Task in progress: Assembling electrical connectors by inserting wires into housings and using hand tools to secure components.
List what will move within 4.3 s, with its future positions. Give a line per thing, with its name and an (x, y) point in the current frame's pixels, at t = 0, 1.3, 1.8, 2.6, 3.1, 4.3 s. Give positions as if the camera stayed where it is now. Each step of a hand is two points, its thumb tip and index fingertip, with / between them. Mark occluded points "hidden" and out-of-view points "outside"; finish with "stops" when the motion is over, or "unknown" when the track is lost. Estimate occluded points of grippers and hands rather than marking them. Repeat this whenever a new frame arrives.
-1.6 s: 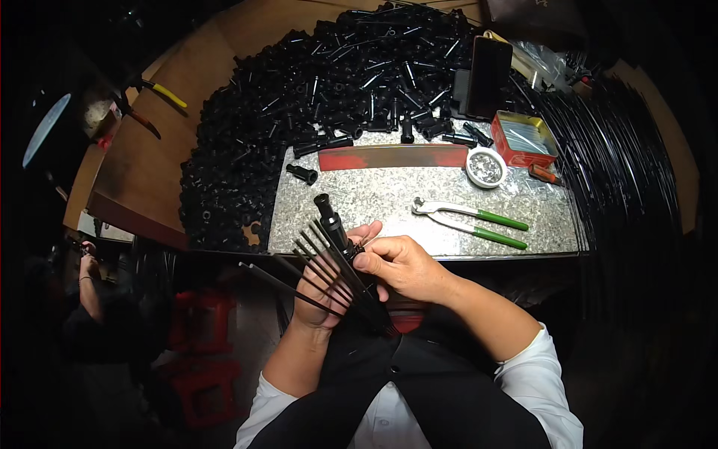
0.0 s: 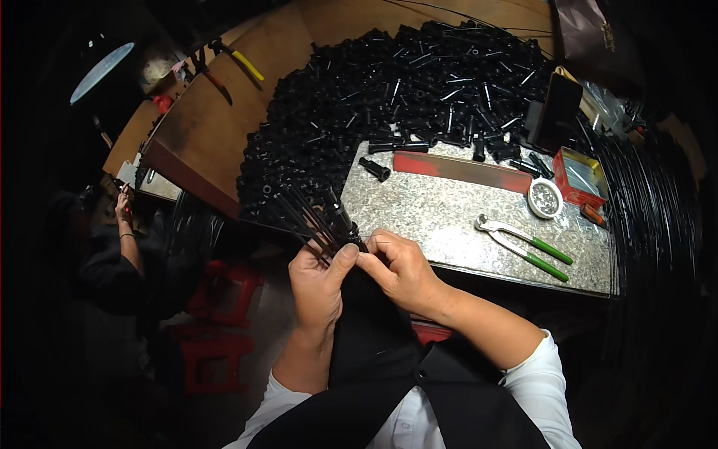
bundle of black umbrella ribs with runner: (334, 233) (314, 245) (309, 249) (329, 261) (350, 254) (365, 277)
green-handled pincers: (519, 244) (519, 244) (519, 244) (519, 244) (516, 241) (450, 291)
left hand: (350, 246)/(343, 233) (350, 251)/(316, 223) (339, 254)/(327, 238) (362, 265)/(352, 250) (387, 260)/(378, 263) (392, 320)/(396, 261)
right hand: (359, 255)/(378, 259) (338, 255)/(353, 260) (341, 265)/(350, 264) (442, 266)/(451, 242) (529, 263)/(541, 253) (482, 299)/(493, 284)

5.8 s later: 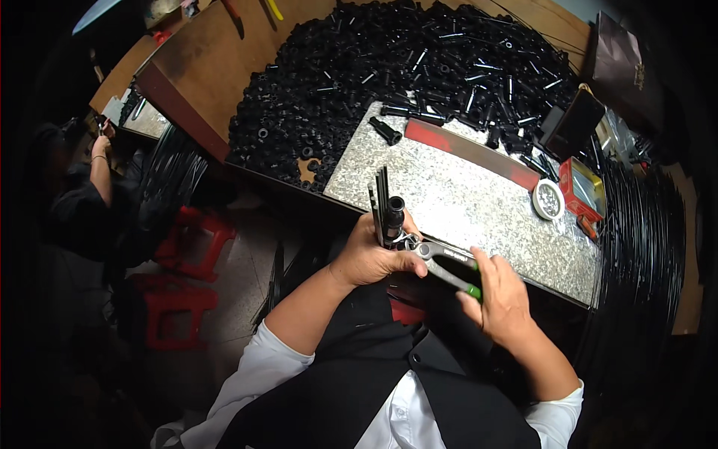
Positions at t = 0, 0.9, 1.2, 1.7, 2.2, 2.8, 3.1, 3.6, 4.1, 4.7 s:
bundle of black umbrella ribs with runner: (389, 224) (384, 226) (404, 238) (404, 234) (402, 247) (395, 254) (389, 245) (386, 238) (396, 227) (399, 226)
green-handled pincers: (452, 269) (454, 271) (472, 279) (461, 282) (440, 240) (434, 251) (463, 240) (485, 260) stops
left hand: (424, 279)/(417, 240) (420, 285)/(404, 215) (430, 302)/(412, 234) (420, 277)/(407, 236) (410, 279)/(420, 258) (429, 279)/(421, 259) (409, 289)/(402, 259) (426, 290)/(398, 253) (438, 276)/(403, 248) (444, 270)/(408, 248)
right hand: (461, 297)/(475, 257) (477, 297)/(489, 283) (494, 291)/(515, 283) (487, 299)/(496, 290) (437, 271)/(442, 259) (424, 279)/(433, 267) (455, 283)/(478, 257) (505, 258)/(526, 256) (507, 251)/(528, 252) (514, 256)/(527, 266)

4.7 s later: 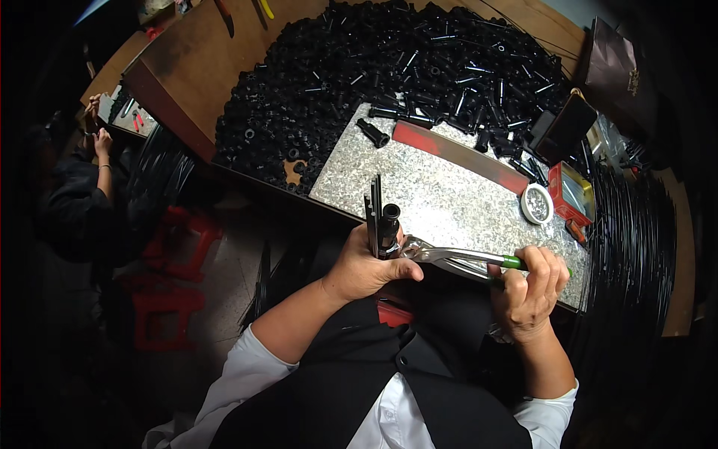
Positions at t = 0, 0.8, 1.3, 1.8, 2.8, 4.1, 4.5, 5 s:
bundle of black umbrella ribs with runner: (383, 230) (368, 262) (370, 267) (375, 258) (384, 257) hidden (378, 253) (390, 251)
green-handled pincers: (471, 262) (446, 297) (439, 317) (439, 314) (447, 290) (524, 181) (516, 179) (533, 181)
left hand: (429, 275)/(392, 252) (393, 313)/(386, 260) (395, 322)/(412, 272) (393, 321)/(415, 271) (406, 314)/(415, 257) unknown
right hand: (500, 261)/(513, 270) (470, 322)/(486, 304) (452, 359)/(464, 319) (455, 347)/(470, 324) (476, 315)/(458, 273) (534, 201)/(542, 201) (533, 202)/(538, 196) (527, 206)/(524, 211)

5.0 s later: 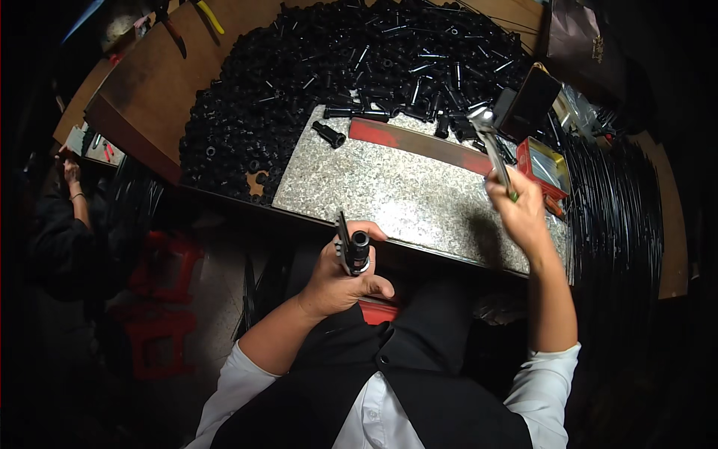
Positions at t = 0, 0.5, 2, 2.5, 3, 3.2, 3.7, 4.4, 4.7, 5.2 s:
bundle of black umbrella ribs with runner: (353, 250) (372, 257) (371, 266) (348, 273) (291, 260) (310, 263) (326, 264) (327, 261) (326, 255) (315, 261)
green-handled pincers: (496, 159) (454, 245) (452, 258) (430, 285) (404, 283) (398, 289) (411, 284) (413, 283) (409, 281) (406, 290)
left hand: (394, 294)/(377, 237) (406, 303)/(389, 241) (391, 309)/(376, 236) (386, 314)/(371, 240) (322, 310)/(348, 243) (358, 318)/(363, 266) (371, 317)/(372, 266) (374, 317)/(370, 253) (380, 303)/(362, 251) (362, 311)/(356, 264)
right hand: (493, 186)/(491, 191) (398, 271)/(394, 268) (385, 280)/(382, 274) (362, 284)/(362, 279) (429, 304)/(406, 255) (424, 298)/(398, 261) (430, 287)/(411, 255) (434, 288)/(417, 251) (435, 291)/(416, 251) (443, 299)/(410, 264)

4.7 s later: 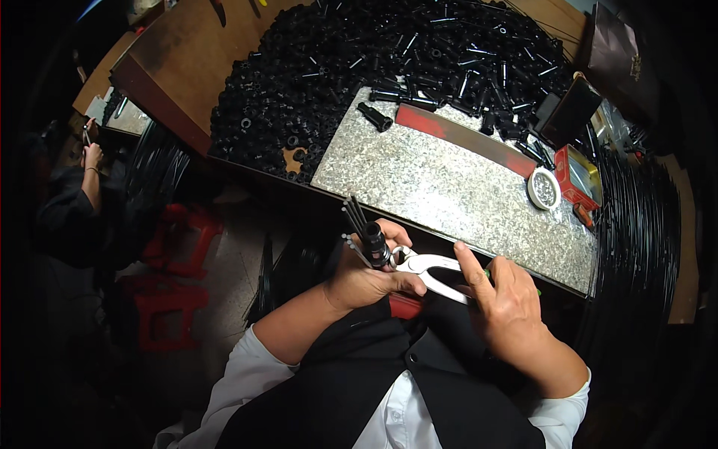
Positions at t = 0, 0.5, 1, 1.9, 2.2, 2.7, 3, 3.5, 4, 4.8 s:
bundle of black umbrella ribs with runner: (369, 241) (358, 247) (363, 252) (502, 279) (475, 258) (455, 243) (486, 246) (473, 238) (481, 219) (482, 213)
green-handled pincers: (449, 276) (447, 286) (448, 291) (516, 225) stops
left hand: (421, 297)/(406, 241) (403, 303)/(398, 254) (417, 300)/(406, 247) (316, 214)/(402, 231) (462, 279)/(449, 206) (493, 198)/(489, 190) (530, 221)/(519, 212) (522, 181)/(519, 184) (282, 146)/(273, 140) (329, 100)/(326, 82)
right hand: (473, 289)/(463, 246) (481, 298)/(458, 259) (471, 307)/(456, 259) (576, 323)/(561, 274) (429, 290)/(439, 288) (441, 289)/(437, 258) (494, 251)/(510, 234) (494, 213)/(508, 210) (505, 178)/(495, 160) (490, 184)/(484, 165)

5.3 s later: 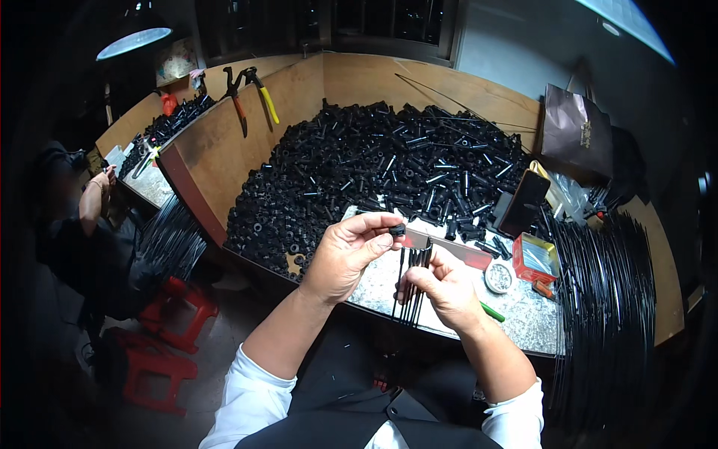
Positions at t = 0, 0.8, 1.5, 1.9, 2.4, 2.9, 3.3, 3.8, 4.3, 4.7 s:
bundle of black umbrella ribs with runner: (412, 292) (405, 295) (404, 297) (400, 300) (394, 306) (393, 304) (399, 306) (391, 310) (383, 308) (393, 315)
round black plastic notch cap: (397, 230) (413, 240) (408, 245) (406, 252) (399, 267) (414, 253) (418, 264) (412, 265) (390, 272) (381, 284)
left hand: (389, 238)/(399, 217) (405, 265)/(415, 230) (405, 258)/(410, 235) (399, 264)/(405, 245) (396, 270)/(400, 229) (417, 271)/(411, 239) (414, 280)/(409, 257) (405, 279)/(403, 258) (390, 284)/(396, 258) (391, 293)/(379, 247)
right hand: (412, 269)/(406, 258) (403, 265)/(408, 267) (404, 269)/(399, 264) (405, 277)/(390, 272) (393, 298)/(381, 291) (409, 280)/(407, 266) (409, 289)/(404, 281) (404, 297)/(401, 287) (384, 294)/(401, 295) (384, 301)/(401, 303)

